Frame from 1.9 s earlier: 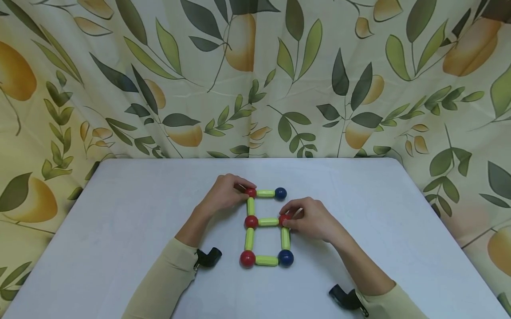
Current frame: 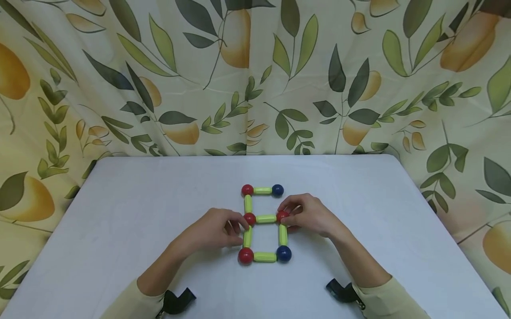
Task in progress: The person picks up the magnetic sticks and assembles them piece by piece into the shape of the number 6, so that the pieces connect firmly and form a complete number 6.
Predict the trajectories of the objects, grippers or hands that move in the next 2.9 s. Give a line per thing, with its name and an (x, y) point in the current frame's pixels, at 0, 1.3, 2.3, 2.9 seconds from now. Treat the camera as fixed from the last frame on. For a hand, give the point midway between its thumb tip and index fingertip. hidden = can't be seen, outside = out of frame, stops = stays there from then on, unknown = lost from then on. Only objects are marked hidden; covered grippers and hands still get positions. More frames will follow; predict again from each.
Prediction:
left hand: (255, 237) (261, 262) (260, 258) (262, 257)

